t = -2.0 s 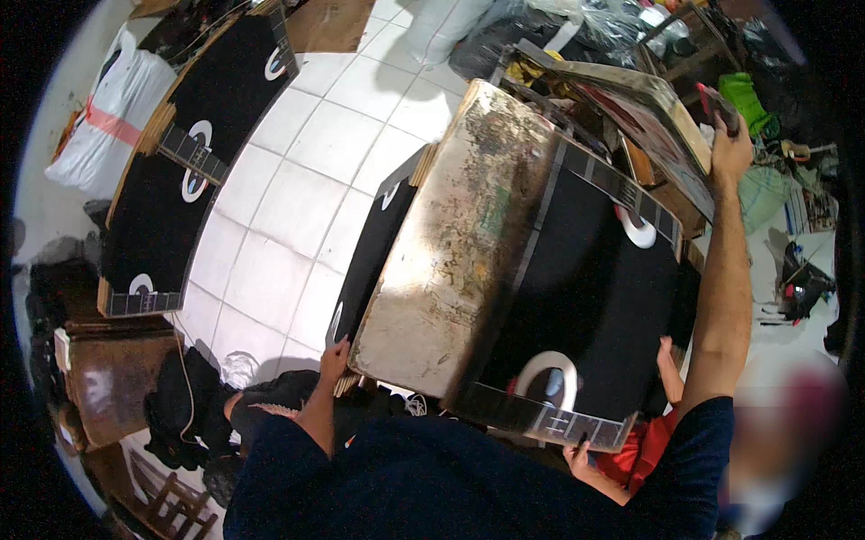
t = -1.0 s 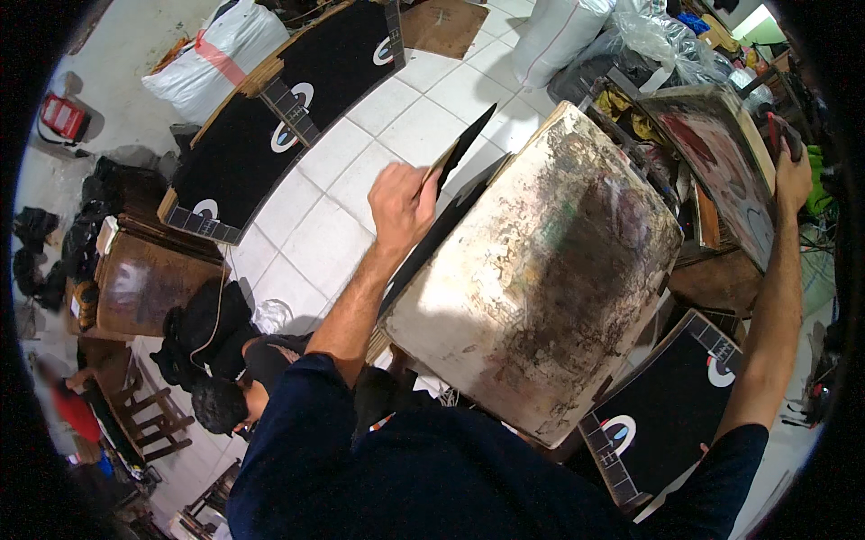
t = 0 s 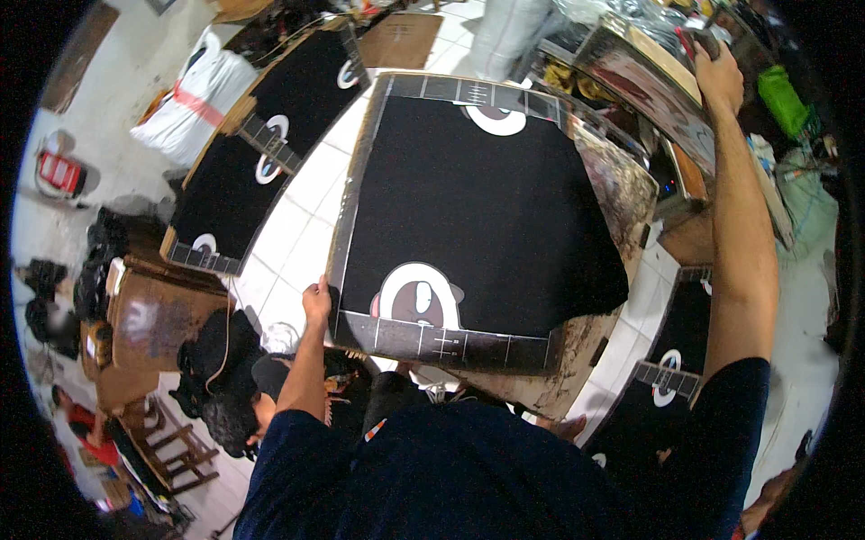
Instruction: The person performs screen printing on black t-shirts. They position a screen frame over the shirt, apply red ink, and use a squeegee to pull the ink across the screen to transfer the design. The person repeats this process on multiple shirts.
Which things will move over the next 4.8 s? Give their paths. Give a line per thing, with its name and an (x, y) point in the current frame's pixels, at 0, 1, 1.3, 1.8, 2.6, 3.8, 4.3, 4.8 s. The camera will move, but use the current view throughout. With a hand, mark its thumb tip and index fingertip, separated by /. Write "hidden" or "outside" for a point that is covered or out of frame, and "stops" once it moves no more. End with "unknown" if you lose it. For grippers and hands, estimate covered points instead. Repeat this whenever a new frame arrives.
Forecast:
wooden screen printing frame: (662, 94) (701, 142) (703, 144) (681, 125) (596, 202) (590, 194) stops
small squeegee: (700, 43) hidden hidden hidden (603, 173) (575, 171) (580, 168) (571, 157)
board with black printed shirt: (466, 220) (520, 251) (523, 249) (533, 224) stops
left hand: (324, 274)/(317, 288) (382, 299)/(358, 282) (387, 293)/(359, 278) (435, 238)/(406, 213) (499, 250)/(489, 202) (498, 254)/(488, 201) (501, 246)/(496, 202) (500, 245)/(496, 203)
right hand: (695, 43)/(707, 38) (706, 47)/(716, 46) (714, 39)/(722, 37) (700, 72)/(709, 69) (593, 172)/(603, 180) (582, 174)/(578, 164) (586, 176)/(584, 163) (576, 164)/(575, 148)

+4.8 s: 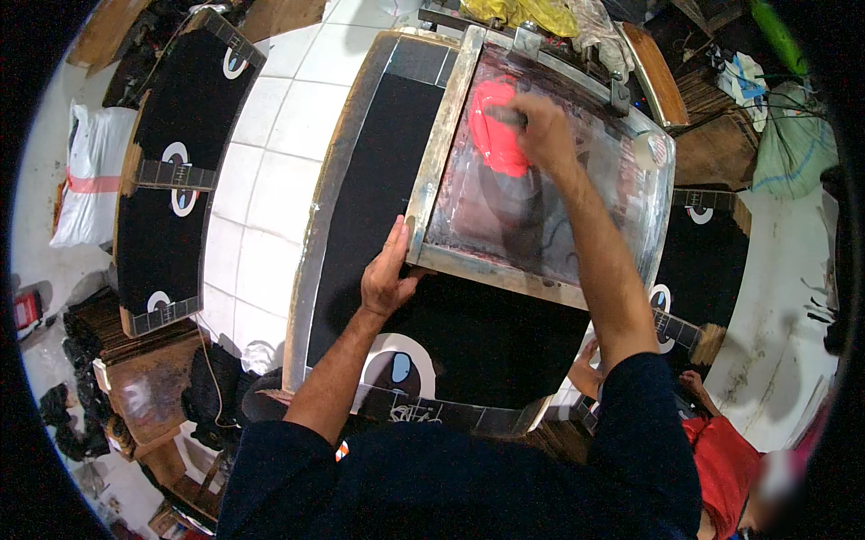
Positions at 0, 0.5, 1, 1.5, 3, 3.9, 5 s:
wooden screen printing frame: (541, 173) (556, 186) (648, 145) (621, 47) (684, 90) (693, 84) (725, 88)
small squeegee: (508, 116) (520, 212) (690, 65) (734, 11) outside hidden hidden
board with black printed shirt: hidden hidden hidden (359, 232) (375, 237) (485, 246) (469, 234)
left hand: (427, 265)/(405, 222) (436, 263)/(420, 221) (399, 193)/(341, 136) (337, 352)/(336, 350) (496, 469)/(509, 437) (301, 319)/(306, 329) (319, 333)/(288, 322)
right hand: (516, 125)/(511, 102) (523, 231)/(526, 203) (699, 116)/(723, 60) (743, 35)/(751, 8) unknown

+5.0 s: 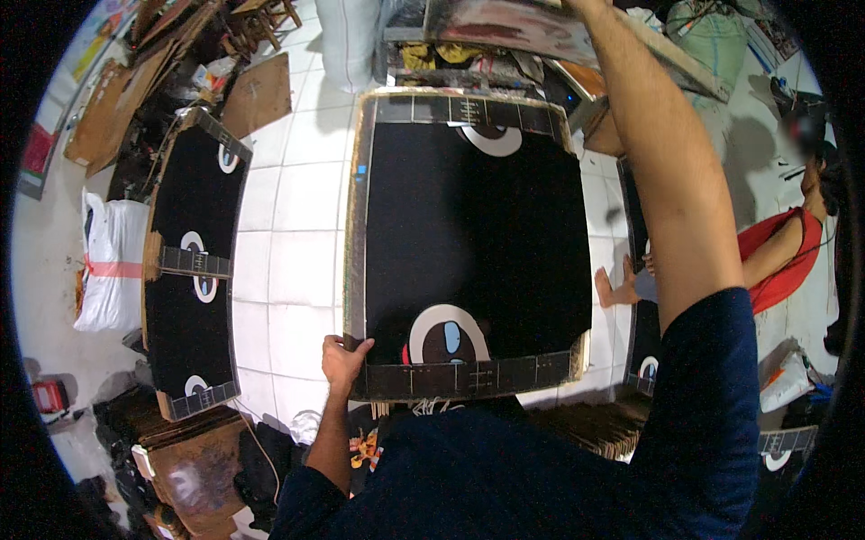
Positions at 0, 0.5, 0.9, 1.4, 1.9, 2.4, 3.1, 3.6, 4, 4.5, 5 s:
wooden screen printing frame: (568, 34) (537, 128) (511, 153) (509, 152) (509, 152) (506, 151) (506, 152) (523, 133) (540, 49) (532, 30) (537, 42)
small squeegee: hidden (522, 115) (474, 123) (472, 140) (475, 146) (483, 144) (483, 150) (522, 134) outside outside outside
left hand: (370, 343)/(339, 344) (397, 162)/(439, 164) (429, 227)/(399, 232) (455, 256)/(417, 218) (454, 253)/(416, 214) (453, 250)/(425, 213) (454, 249)/(425, 214) (467, 198)/(429, 157) (345, 222)/(314, 213) (380, 388)/(380, 389) (351, 393)/(349, 388)
right hand: outside (523, 124)/(529, 112) (481, 127)/(472, 114) (484, 141)/(468, 133) (488, 150)/(476, 139) (493, 150)/(478, 134) (495, 156)/(482, 140) (527, 147)/(530, 131) outside outside outside

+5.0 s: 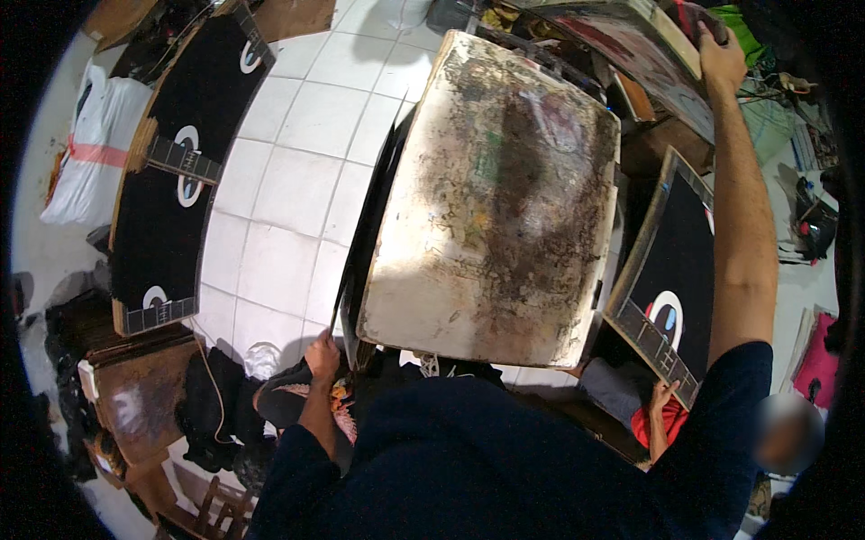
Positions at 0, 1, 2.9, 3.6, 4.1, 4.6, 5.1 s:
wooden screen printing frame: (642, 61) (664, 75) hidden (602, 145) (565, 142) stops
small squeegee: (700, 23) hidden hidden (592, 143) (529, 81) (528, 78) (544, 122)
board with black printed shirt: (362, 223) (450, 205) (492, 212) stops
left hand: (329, 338)/(327, 332) (586, 378)/(601, 349) (378, 302)/(339, 288) (484, 148)/(499, 162) (482, 221)/(464, 173) (485, 224)/(465, 175) (485, 216)/(472, 168)
right hand: (698, 20)/(716, 23) (695, 13)/(702, 8) unknown

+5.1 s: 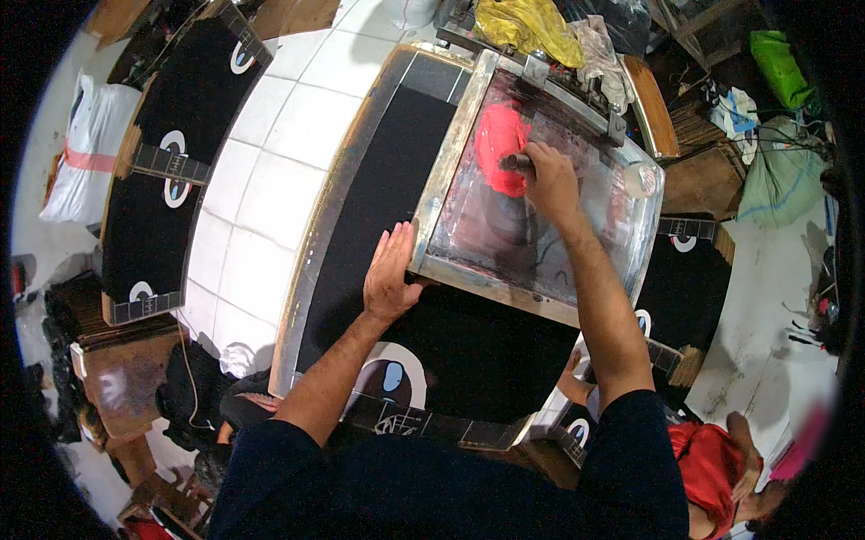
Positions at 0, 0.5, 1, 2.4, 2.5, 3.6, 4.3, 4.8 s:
wooden screen printing frame: (541, 192) (534, 190) (536, 194) (656, 81) (655, 78) (684, 88) (688, 98) (694, 125)
small squeegee: (518, 163) (516, 128) (519, 184) (747, 55) (746, 54) outside (741, 5) hidden
board with black printed shirt: hidden hidden hidden (333, 261) (332, 262) (296, 388) (379, 228) (458, 271)
left hand: (427, 277)/(410, 224) (432, 281)/(418, 234) (432, 281)/(427, 238) (312, 357)/(308, 350) (309, 358)/(305, 350) (391, 457)/(387, 458) (236, 341)/(247, 350) (287, 325)/(293, 340)
right hand: (529, 171)/(524, 155) (521, 138)/(519, 117) (531, 203)/(525, 178) (751, 60)/(763, 56) (752, 61)/(764, 57) outside (744, 11)/(753, 10) (758, 41)/(764, 37)

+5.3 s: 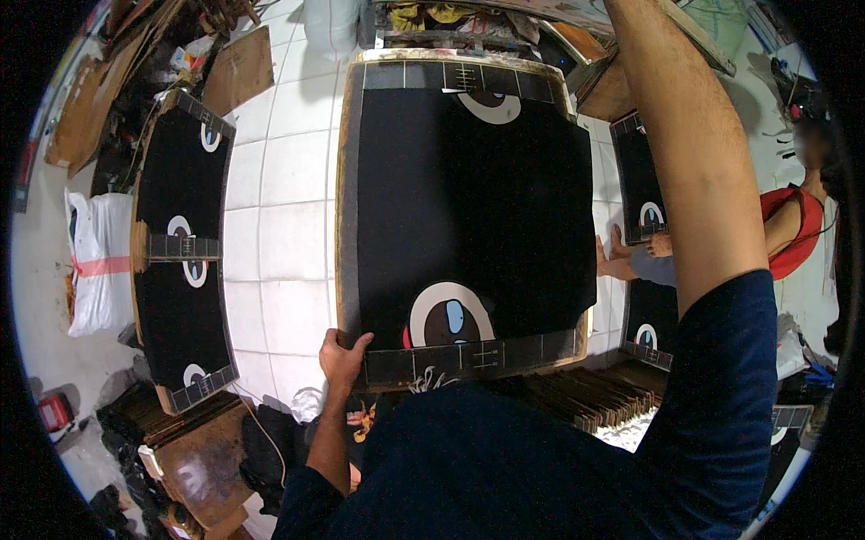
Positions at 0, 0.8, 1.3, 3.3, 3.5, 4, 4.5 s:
wooden screen printing frame: (595, 13) (600, 24) hidden hidden outside (528, 103) (502, 114)
small squeegee: hidden hidden hidden hidden hidden (510, 120) (447, 66)
left hand: (370, 336)/(343, 339) (370, 330)/(337, 328) (327, 319)/(337, 332) (372, 332)/(332, 326) (374, 320)/(334, 312) (401, 165)/(431, 164) (450, 220)/(406, 185)

